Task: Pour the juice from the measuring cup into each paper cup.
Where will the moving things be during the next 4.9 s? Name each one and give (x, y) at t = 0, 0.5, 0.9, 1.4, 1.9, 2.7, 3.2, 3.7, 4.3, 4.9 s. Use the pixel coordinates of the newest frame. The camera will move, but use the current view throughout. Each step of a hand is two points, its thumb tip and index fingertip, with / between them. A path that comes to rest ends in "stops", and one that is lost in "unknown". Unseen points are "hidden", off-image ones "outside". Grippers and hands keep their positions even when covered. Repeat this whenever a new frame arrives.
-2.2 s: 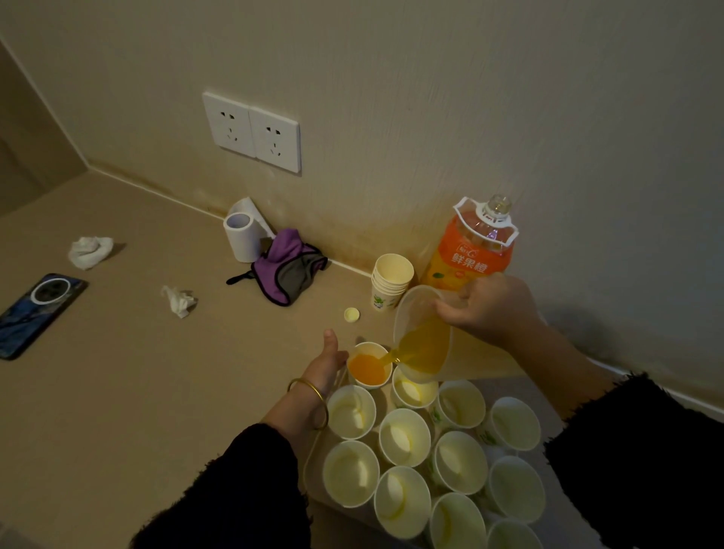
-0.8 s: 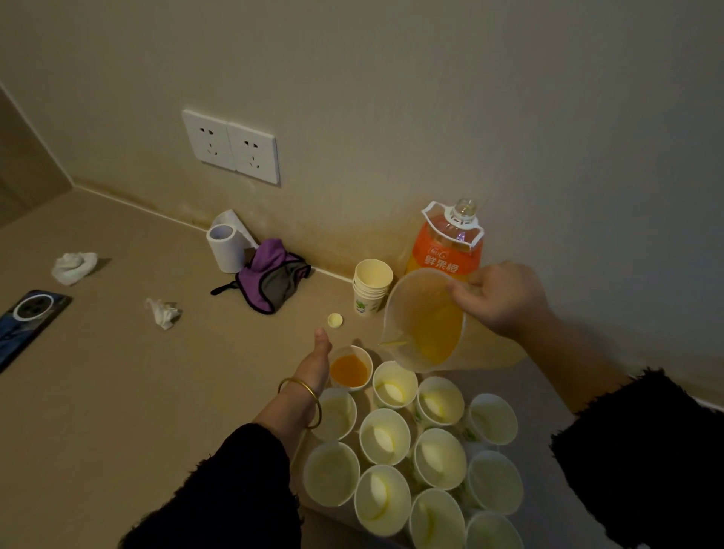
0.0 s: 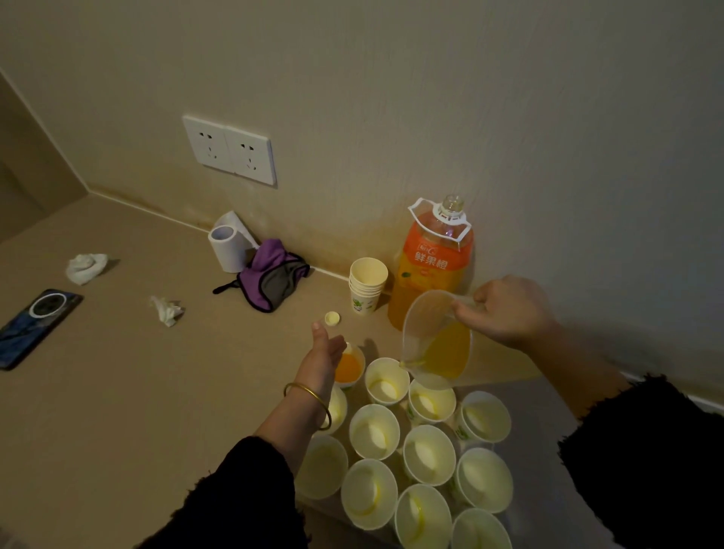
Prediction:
left hand: (317, 322)/(343, 337) (318, 324)/(345, 342) (320, 323)/(346, 341) (320, 324)/(347, 342) (321, 323)/(350, 342) (323, 327)/(351, 346) stops

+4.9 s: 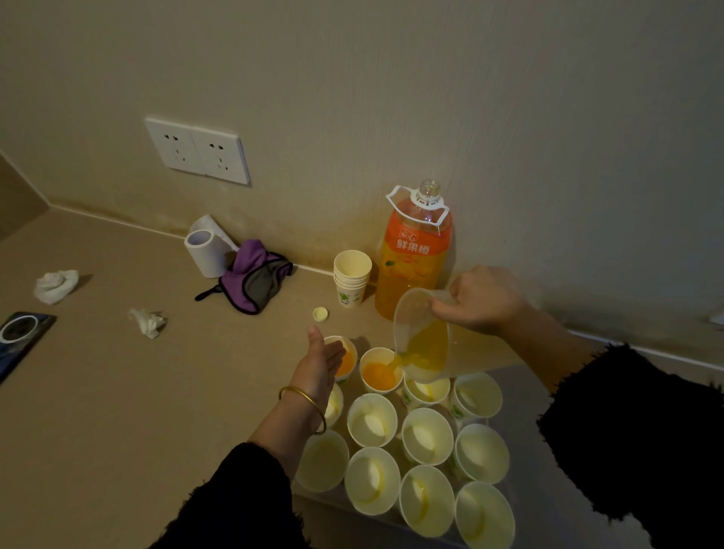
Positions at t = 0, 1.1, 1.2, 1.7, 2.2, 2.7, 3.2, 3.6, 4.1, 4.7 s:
clear plastic measuring cup: (456, 336) (454, 337) (454, 337) (454, 337) (453, 337) (452, 334) (472, 335) (512, 354) (527, 365) (526, 364)
left hand: (313, 326)/(343, 343) (314, 328)/(344, 344) (314, 327)/(344, 344) (314, 327)/(343, 344) (315, 327)/(344, 344) (320, 326)/(350, 344) (350, 329)/(376, 348) (366, 335)/(391, 355) (361, 340)/(385, 358) (360, 338)/(385, 358)
right hand: (424, 292)/(466, 307) (420, 292)/(462, 307) (419, 293)/(461, 307) (419, 292)/(459, 306) (417, 292)/(459, 308) (423, 289)/(459, 305) (459, 285)/(499, 310) (489, 302)/(534, 325) (495, 313)/(536, 330) (483, 315)/(523, 329)

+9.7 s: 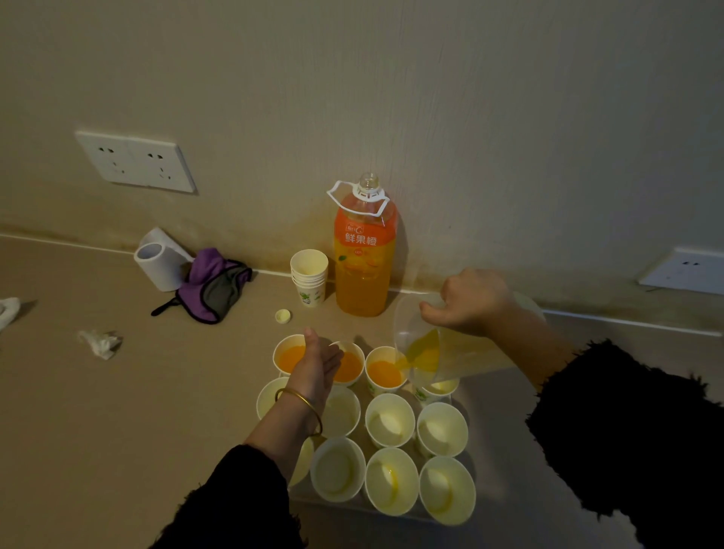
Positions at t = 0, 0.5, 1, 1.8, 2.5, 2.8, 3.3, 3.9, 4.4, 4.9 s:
clear plastic measuring cup: (466, 337) (467, 337) (467, 337) (469, 340) (521, 359) (533, 366) stops
left hand: (310, 328)/(338, 345) (311, 326)/(339, 345) (314, 325)/(343, 345) (326, 325)/(353, 346) (349, 330)/(374, 352) stops
right hand: (415, 296)/(459, 308) (414, 296)/(459, 309) (415, 296)/(459, 308) (428, 293)/(471, 312) (477, 303)/(519, 324) (481, 312)/(526, 332) (474, 314)/(519, 333) (471, 318)/(516, 332) (470, 316)/(514, 330) (470, 315)/(511, 328)

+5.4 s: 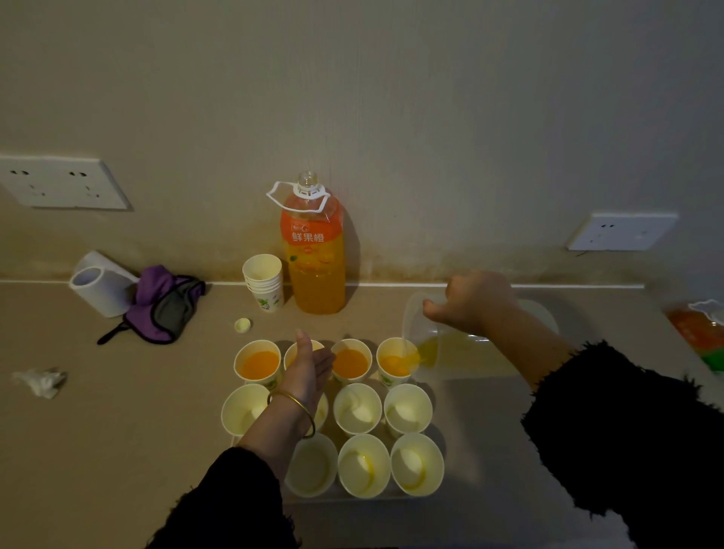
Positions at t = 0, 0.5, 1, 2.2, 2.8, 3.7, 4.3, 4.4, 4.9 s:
clear plastic measuring cup: (478, 336) (480, 336) (478, 335) (477, 333) (477, 332) (475, 334) (472, 337) (473, 338) (457, 344)
left hand: (302, 331)/(332, 351) (302, 331)/(333, 350) (302, 328)/(333, 348) (304, 327)/(334, 346) (301, 327)/(333, 347) (295, 330)/(328, 349) (272, 321)/(307, 339) (261, 317)/(300, 334) (251, 314)/(292, 332)
right hand: (419, 296)/(457, 302) (418, 297)/(455, 301) (417, 296)/(454, 299) (416, 294)/(458, 304) (415, 293)/(459, 304) (413, 295)/(455, 304) (416, 292)/(457, 305) (419, 289)/(460, 303) (436, 279)/(467, 300)

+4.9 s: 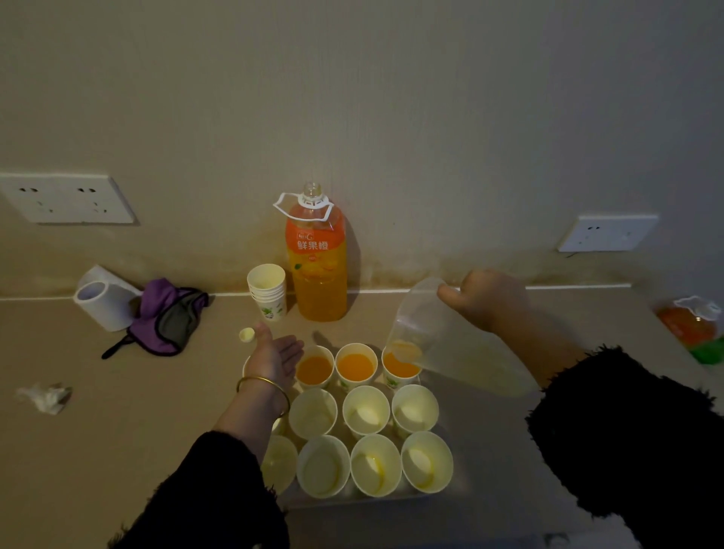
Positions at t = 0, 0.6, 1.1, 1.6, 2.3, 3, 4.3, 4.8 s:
clear plastic measuring cup: (460, 342) (423, 333) (390, 330) (380, 330) (375, 326) (373, 324) (434, 318) (425, 319)
left hand: (261, 320)/(300, 338) (224, 338)/(272, 350) (188, 357)/(241, 363) (193, 356)/(245, 363) (191, 356)/(242, 365) (194, 355)/(245, 363) (245, 320)/(288, 337) (236, 324)/(278, 340)
right hand: (438, 281)/(468, 300) (404, 274)/(441, 296) (350, 275)/(387, 294) (322, 283)/(359, 296) (303, 291)/(345, 305) (302, 289)/(344, 304) (384, 277)/(424, 291) (359, 288)/(399, 296)

